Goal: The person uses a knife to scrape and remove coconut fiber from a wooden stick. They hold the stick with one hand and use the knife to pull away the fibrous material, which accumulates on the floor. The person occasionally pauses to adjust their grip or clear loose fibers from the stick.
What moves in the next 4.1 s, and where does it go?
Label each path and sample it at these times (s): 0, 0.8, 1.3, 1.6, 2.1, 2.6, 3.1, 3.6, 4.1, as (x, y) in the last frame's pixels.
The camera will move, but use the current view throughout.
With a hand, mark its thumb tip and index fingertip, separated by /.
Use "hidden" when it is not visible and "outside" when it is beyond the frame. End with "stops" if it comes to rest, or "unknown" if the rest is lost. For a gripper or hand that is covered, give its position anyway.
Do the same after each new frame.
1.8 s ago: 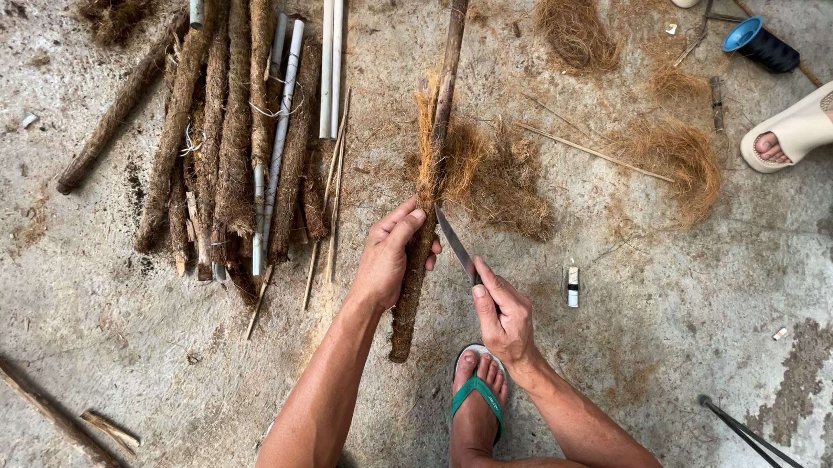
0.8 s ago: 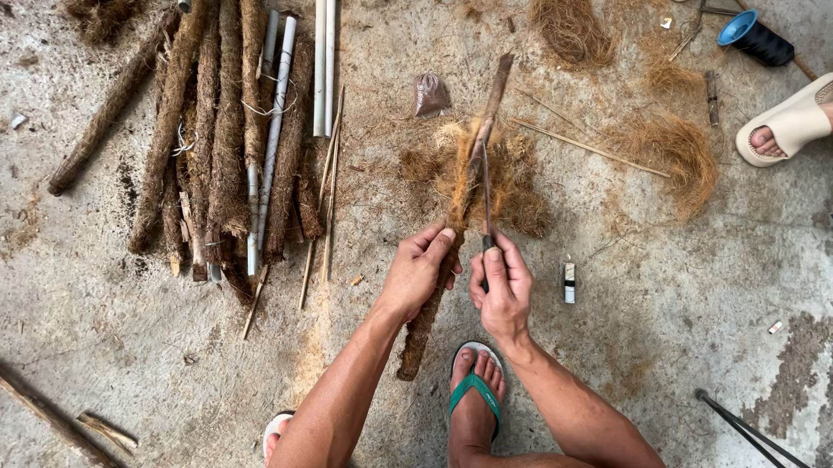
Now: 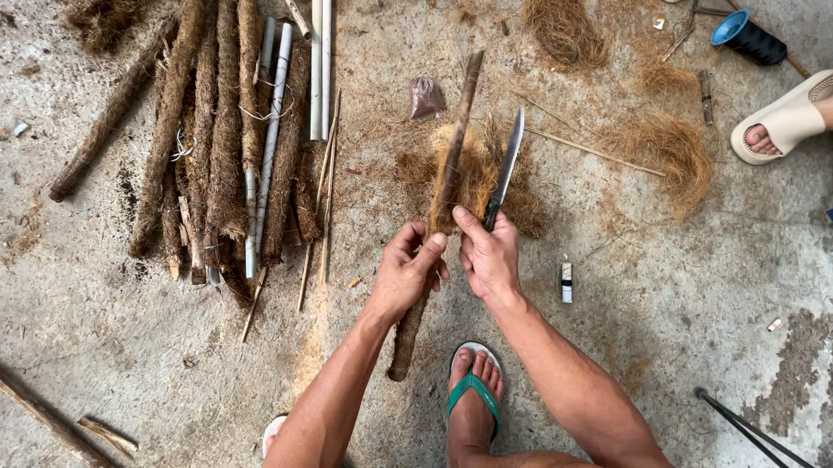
wooden stick wrapped in coconut fiber: (440, 217) (435, 197) (456, 188) (443, 179) (462, 184) (462, 189) (463, 192) (468, 184) (471, 197)
knife with black handle: (498, 195) (531, 206) (514, 242) (473, 263) (486, 206) (492, 206) (489, 205) (489, 202) (455, 202)
left hand: (442, 236)/(440, 238) (430, 223)/(430, 213) (444, 234)/(442, 205) (436, 225)/(427, 194) (452, 236)/(436, 205) (449, 238)/(432, 207) (452, 242)/(441, 214) (448, 241)/(432, 214) (451, 237)/(437, 234)
right hand: (459, 212)/(465, 214) (475, 222)/(488, 227) (514, 267)/(513, 227) (480, 292)/(486, 258) (464, 223)/(470, 209) (470, 229)/(474, 225) (465, 223)/(469, 226) (465, 225)/(464, 222) (435, 227)/(434, 214)

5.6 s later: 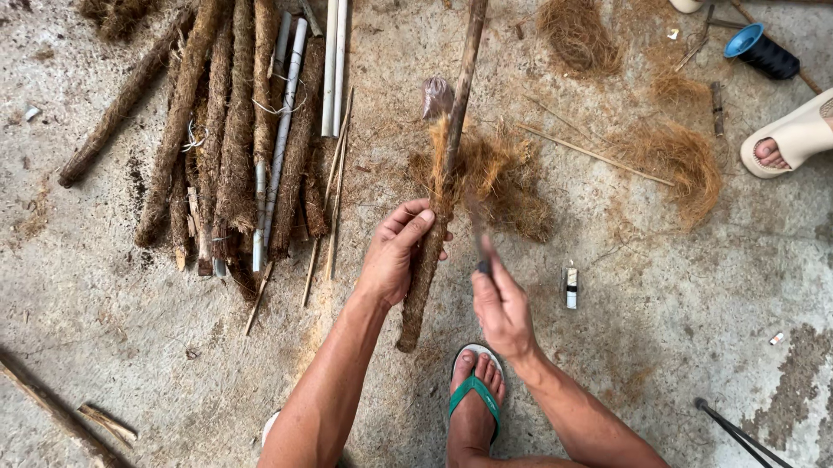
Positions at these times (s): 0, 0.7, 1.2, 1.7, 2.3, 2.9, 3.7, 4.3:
wooden stick wrapped in coconut fiber: (444, 182) (435, 174) (447, 185) (445, 194) (444, 205) (426, 222) (452, 191) (447, 189)
knife with black handle: (483, 257) (471, 265) (470, 262) (473, 254) (471, 252) (511, 226) (499, 204) (529, 211)
left hand: (427, 215)/(432, 205) (419, 212)/(420, 198) (429, 214)/(440, 204) (431, 210)/(444, 210) (437, 215)/(444, 206) (420, 222)/(424, 220) (442, 231)/(438, 221) (438, 210)/(440, 209)
right hand: (489, 280)/(484, 244) (471, 290)/(476, 261) (468, 284)/(477, 257) (473, 278)/(478, 250) (469, 273)/(472, 245) (510, 248)/(507, 219) (467, 218)/(471, 231) (480, 225)/(481, 240)

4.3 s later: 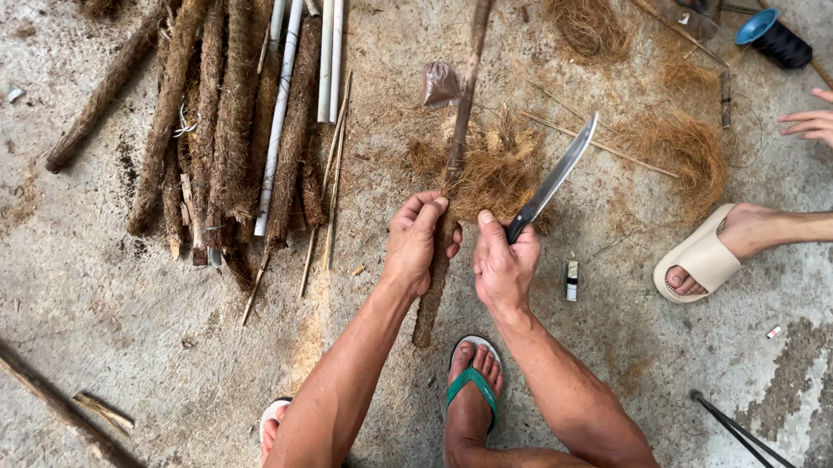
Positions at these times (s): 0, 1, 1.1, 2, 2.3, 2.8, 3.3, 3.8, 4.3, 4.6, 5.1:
wooden stick wrapped in coconut fiber: (452, 178) (476, 170) (471, 168) (466, 162) (450, 162) (448, 158) (468, 160) (455, 176) (434, 181) (459, 185) (469, 184)
knife with black handle: (536, 204) (565, 207) (560, 215) (551, 199) (485, 252) (480, 251) (480, 234) (547, 194) (555, 210) (512, 200) (518, 202)
left hand: (442, 201)/(444, 199) (457, 210)/(454, 188) (457, 210)/(453, 188) (456, 222)/(451, 190) (443, 200)/(439, 173) (442, 201)/(435, 170) (462, 214)/(450, 181) (449, 218)/(437, 194) (434, 213)/(419, 191) (456, 219)/(446, 200) (434, 214)/(436, 213)
right hand: (485, 217)/(485, 232) (511, 217)/(518, 231) (508, 223)/(516, 237) (523, 218)/(521, 207) (489, 279)/(496, 245) (483, 276)/(491, 243) (480, 259)/(492, 226) (549, 216)/(535, 188) (522, 230)/(521, 215) (486, 216)/(482, 217) (486, 215)/(493, 216)

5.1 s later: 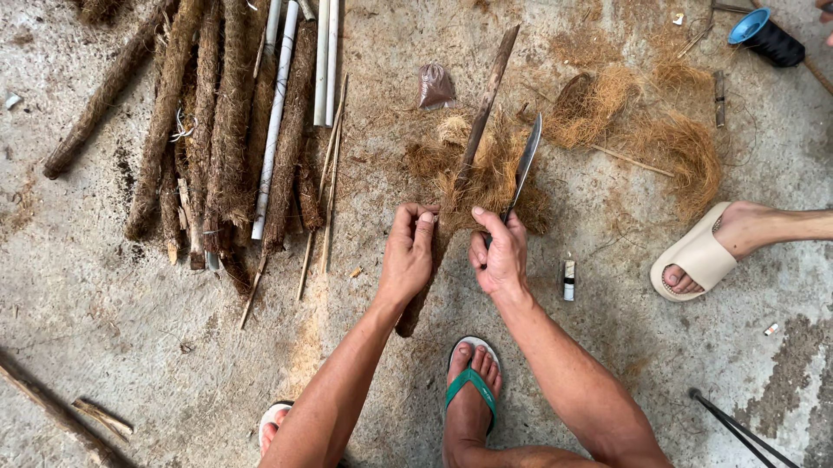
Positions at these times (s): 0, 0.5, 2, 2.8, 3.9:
wooden stick wrapped in coconut fiber: (463, 182) (482, 188) (462, 161) (447, 159) (498, 165)
knife with black handle: (513, 199) (525, 208) (473, 272) stops
left hand: (428, 213)/(431, 212) (396, 210)/(389, 196) (439, 218)/(445, 200) (420, 224)/(419, 188) (471, 206)/(471, 191)
right hand: (481, 212)/(488, 213) (497, 213)/(504, 225) (486, 246)/(483, 223) (487, 222)/(478, 222) (448, 213)/(442, 209)

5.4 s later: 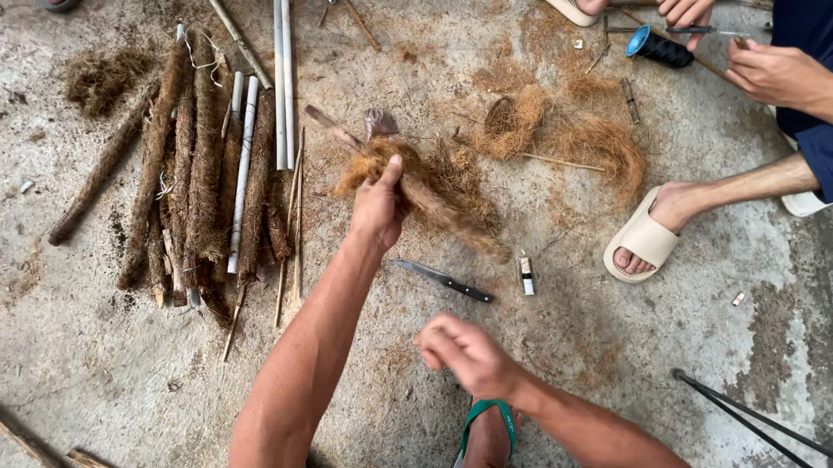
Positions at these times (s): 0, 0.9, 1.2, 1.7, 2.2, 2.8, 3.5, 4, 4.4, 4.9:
wooden stick wrapped in coconut fiber: (406, 182) (387, 170) (373, 153) (343, 138) (341, 138) (334, 132) (351, 140) (414, 155) (436, 167) (406, 157)
left hand: (397, 159)/(402, 166) (389, 145)/(374, 149) (378, 140)/(360, 139) (350, 134)/(329, 127) (349, 131)/(333, 129) (341, 119)/(329, 119) (355, 125)/(342, 131) (429, 145)/(409, 146) (454, 152)/(432, 149) (422, 149)/(393, 144)
right hand: (433, 339)/(425, 352) (488, 266)/(479, 262) (580, 286)/(571, 318) (579, 250)/(566, 266) (528, 275)/(525, 258) (496, 288)/(488, 281) (480, 280)/(485, 296) (490, 230)/(489, 231) (456, 231)/(454, 232) (457, 260)/(444, 260)

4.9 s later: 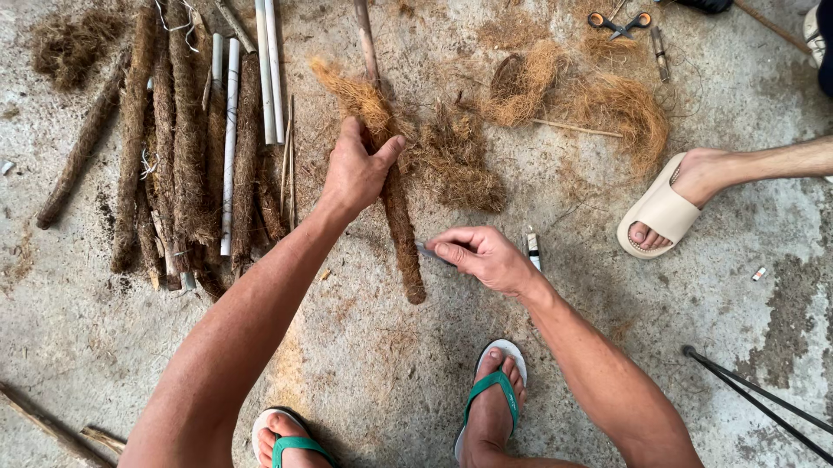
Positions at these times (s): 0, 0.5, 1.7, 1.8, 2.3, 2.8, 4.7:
wooden stick wrapped in coconut fiber: (387, 149) (369, 146) (342, 145) (343, 141) (332, 132) (324, 130) (315, 164)
left hand: (401, 140)/(374, 137) (367, 118)/(354, 127) (355, 133)/(325, 133) (352, 130)/(322, 131) (338, 113)/(309, 117) (330, 112)/(293, 117) (311, 141)/(288, 147)
right hand: (442, 251)/(432, 252) (416, 289)/(409, 288) (508, 293)/(488, 288) (447, 326)/(435, 333) (472, 255)/(463, 258) (460, 275)/(462, 287) unknown

